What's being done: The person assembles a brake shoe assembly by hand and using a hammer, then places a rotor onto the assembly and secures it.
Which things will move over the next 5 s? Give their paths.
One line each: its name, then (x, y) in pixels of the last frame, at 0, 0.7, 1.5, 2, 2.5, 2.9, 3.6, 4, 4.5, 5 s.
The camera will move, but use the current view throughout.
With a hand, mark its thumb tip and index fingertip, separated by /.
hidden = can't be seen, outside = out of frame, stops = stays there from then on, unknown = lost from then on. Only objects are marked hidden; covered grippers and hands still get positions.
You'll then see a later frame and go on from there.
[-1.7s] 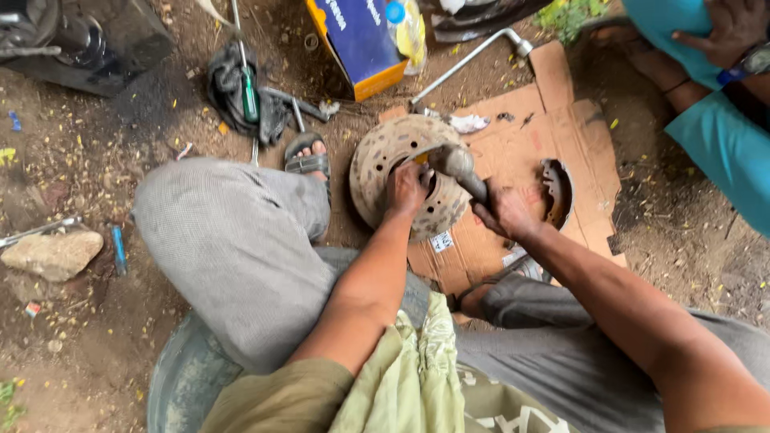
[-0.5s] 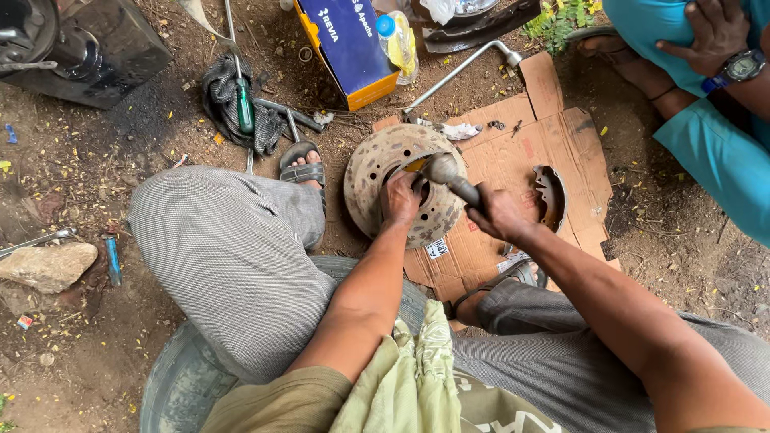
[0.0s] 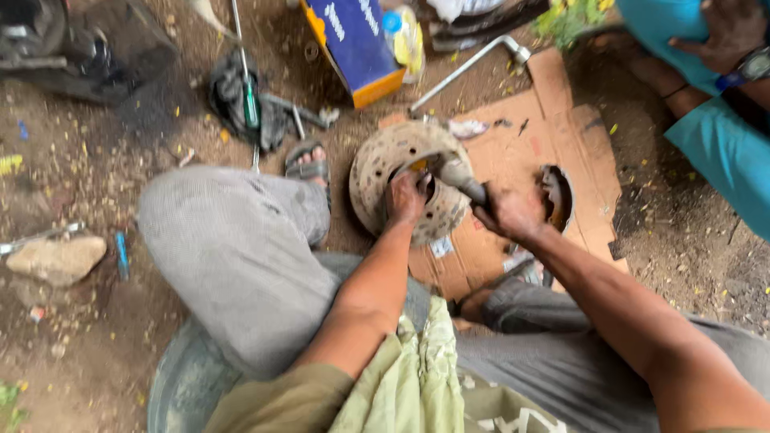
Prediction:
steel hammer with dark handle: (464, 182) (453, 178) (450, 178) (452, 175) (499, 147) (600, 186) (606, 236) stops
brake shoe with silver adjuster: (419, 166) (416, 166) (417, 164) (414, 165) (438, 164) (457, 170) (462, 167) (466, 170) (462, 181) (462, 181)
left hand: (422, 181)/(420, 179) (423, 173)/(418, 177) (419, 184)/(417, 177) (418, 186)/(415, 179) (423, 172)/(419, 170) (433, 176)/(419, 172) (428, 184)/(424, 179) (436, 185)/(432, 178) (500, 42)/(489, 48) (543, 24)/outside
right hand: (474, 211)/(488, 196) (469, 205)/(483, 192) (468, 205)/(482, 193) (468, 206)/(482, 194) (506, 184)/(523, 175) (589, 221)/(610, 221) (571, 217)/(580, 218) (455, 202)/(458, 182) (588, 182)/(589, 179) (607, 189)/(609, 182)

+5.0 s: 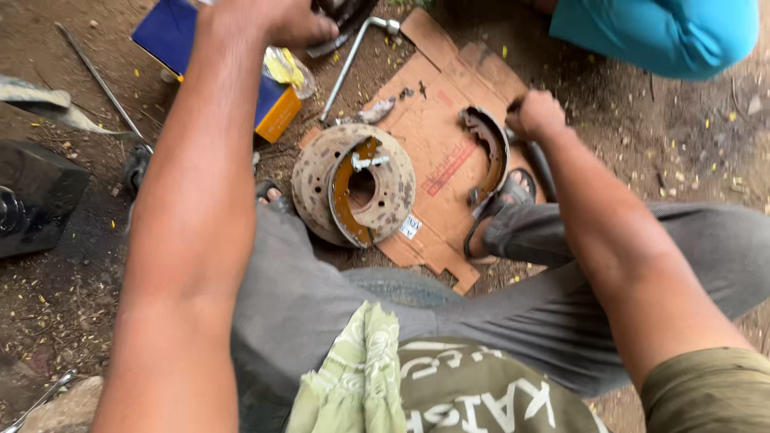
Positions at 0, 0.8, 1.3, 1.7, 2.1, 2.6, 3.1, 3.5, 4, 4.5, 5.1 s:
brake shoe with silver adjuster: (339, 190) (331, 195) (377, 164) (310, 152) (253, 155) (253, 181) (341, 147) (419, 91) (443, 100) (422, 135) (422, 135)
plain curved brake shoe: (496, 154) (496, 154) (496, 154) (496, 154) (496, 154) (496, 154) (496, 154) (496, 154) (496, 154) (483, 158) (360, 130)
left hand: (324, 35)/(312, 10) (296, 160)/(296, 115) (308, 149)/(308, 143) (337, 180)/(328, 175) (338, 128)/(331, 107) (313, 113)/(301, 128) (346, 130)/(328, 132) (391, 127)/(372, 114) (323, 127)/(299, 103) (311, 140)/(292, 111) (353, 125)/(331, 98)
right hand: (507, 122)/(508, 113) (325, 224)/(349, 212) (383, 179)/(399, 171) (347, 159)/(368, 141) (313, 170)/(320, 140) (339, 171)/(322, 139) (351, 163)/(363, 148) (395, 145)/(412, 123) (434, 146)/(451, 137) (480, 176)/(510, 166) (387, 110)/(377, 105)

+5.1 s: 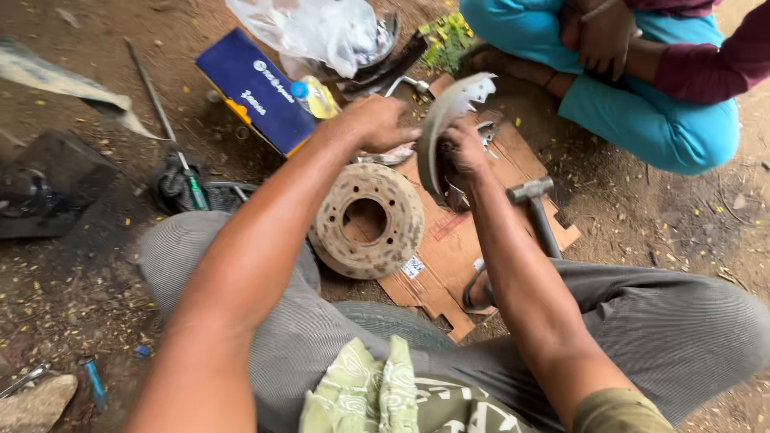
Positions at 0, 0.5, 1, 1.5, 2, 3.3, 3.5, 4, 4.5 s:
plain curved brake shoe: (433, 135) (313, 207) (348, 215) (353, 214) (364, 238) stops
flat metal brake lever: (392, 156) (392, 156) (389, 162) (442, 150) (421, 140) (317, 48) (287, 22) (267, 54) (421, 127)
light green patterned cloth: (366, 390) (366, 390) (366, 390) (366, 390) (366, 390) (346, 27) (395, 152) (383, 134) (400, 6)
left hand: (415, 135)/(395, 110) (331, 166)/(318, 175) (366, 197)/(353, 195) (359, 203)/(346, 196) (411, 150)/(386, 108) (331, 6)/outside outside outside (396, 64)/(423, 74)
right hand: (441, 130)/(431, 124) (421, 173)/(419, 170) (405, 155)/(410, 168) (461, 149)/(458, 148) (432, 113)/(431, 117) (376, 99)/(363, 37) (413, 121)/(399, 113) (384, 125)/(377, 117) (409, 44)/outside

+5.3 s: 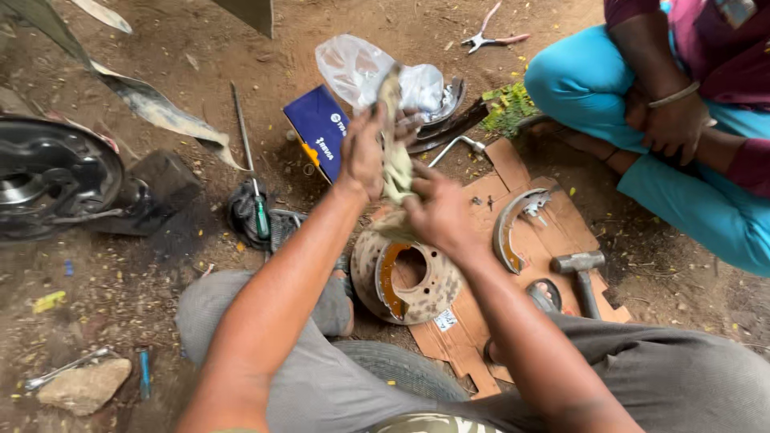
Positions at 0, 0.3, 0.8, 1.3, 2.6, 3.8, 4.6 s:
flat metal brake lever: (390, 106) (445, 118) (443, 138) (441, 155) (391, 168) (354, 119) (412, 142)
light green patterned cloth: (396, 168) (432, 157) (440, 165) (463, 145) (458, 161) (459, 166) (426, 188)
left hand: (378, 103)/(401, 102) (405, 127)/(437, 125) (420, 134)/(441, 138) (442, 170)/(438, 166) (377, 115)/(433, 146) (315, 87)/(379, 91) (387, 109)/(437, 115)
right hand: (417, 195)/(417, 177) (428, 181)/(431, 150) (451, 161)/(458, 152) (477, 148)/(481, 131) (471, 168)/(464, 155) (472, 188)/(467, 165) (435, 194)/(437, 170)

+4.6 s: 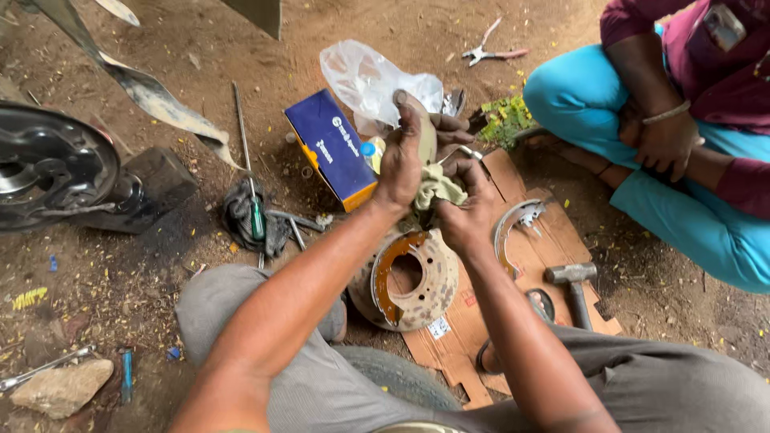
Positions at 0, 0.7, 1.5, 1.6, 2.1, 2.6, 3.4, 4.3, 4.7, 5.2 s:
plain curved brake shoe: (379, 273) (379, 273) (401, 260) (409, 255) (437, 225) (455, 227) (575, 240) (613, 296) (597, 311) (580, 299)
flat metal brake lever: (426, 142) (424, 244) (433, 263) (431, 256) (440, 238) (445, 256) (503, 228) (540, 271) (528, 289) (532, 310)
light green patterned cloth: (438, 189) (486, 312) stops
left hand: (403, 107)/(451, 116) (445, 204)/(432, 199) (404, 255)/(394, 225) (408, 251)/(396, 218) (426, 223)/(424, 207) (437, 179)/(440, 180) (534, 188)/(533, 205) (538, 286)/(497, 298) (542, 300)/(514, 300) (537, 279)/(551, 294)
right hand: (445, 195)/(448, 172) (450, 241)/(447, 226) (436, 257)/(435, 238) (436, 245)/(435, 226) (444, 212)/(448, 190) (443, 216)/(454, 175) (546, 161)/(537, 159) (562, 240)/(565, 216) (554, 252)/(553, 226) (616, 243)/(561, 208)

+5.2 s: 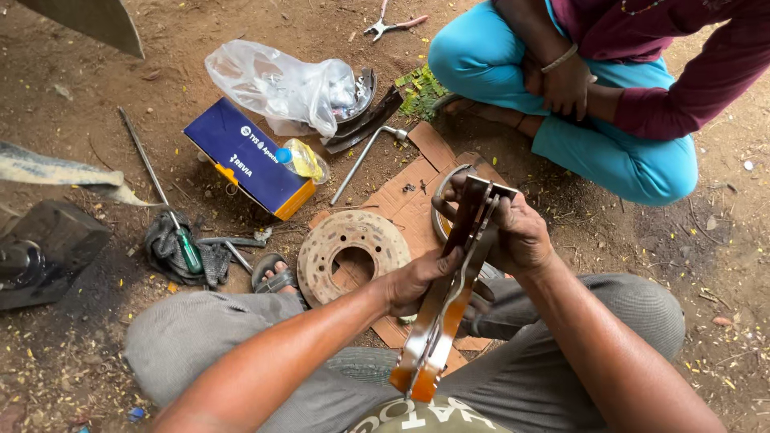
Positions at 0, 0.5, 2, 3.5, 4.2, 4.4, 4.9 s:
plain curved brake shoe: (449, 286) (416, 244) (422, 275) (381, 269) (376, 287) (375, 288) (383, 288)
flat metal brake lever: (457, 283) (446, 252) (449, 255) (381, 260) (378, 266) (382, 259) (389, 260)
left hand: (455, 252)/(479, 259) (432, 212)/(433, 217) (429, 208)/(437, 214) (379, 233)/(387, 227) (382, 254)/(380, 262) (381, 262)/(377, 259) (385, 263)/(381, 256)
right hand: (510, 204)/(461, 179) (446, 213)/(462, 169) (437, 248)/(448, 210) (392, 231)/(390, 224) (403, 244)/(398, 249) (397, 243)/(396, 249) (403, 252)/(412, 255)

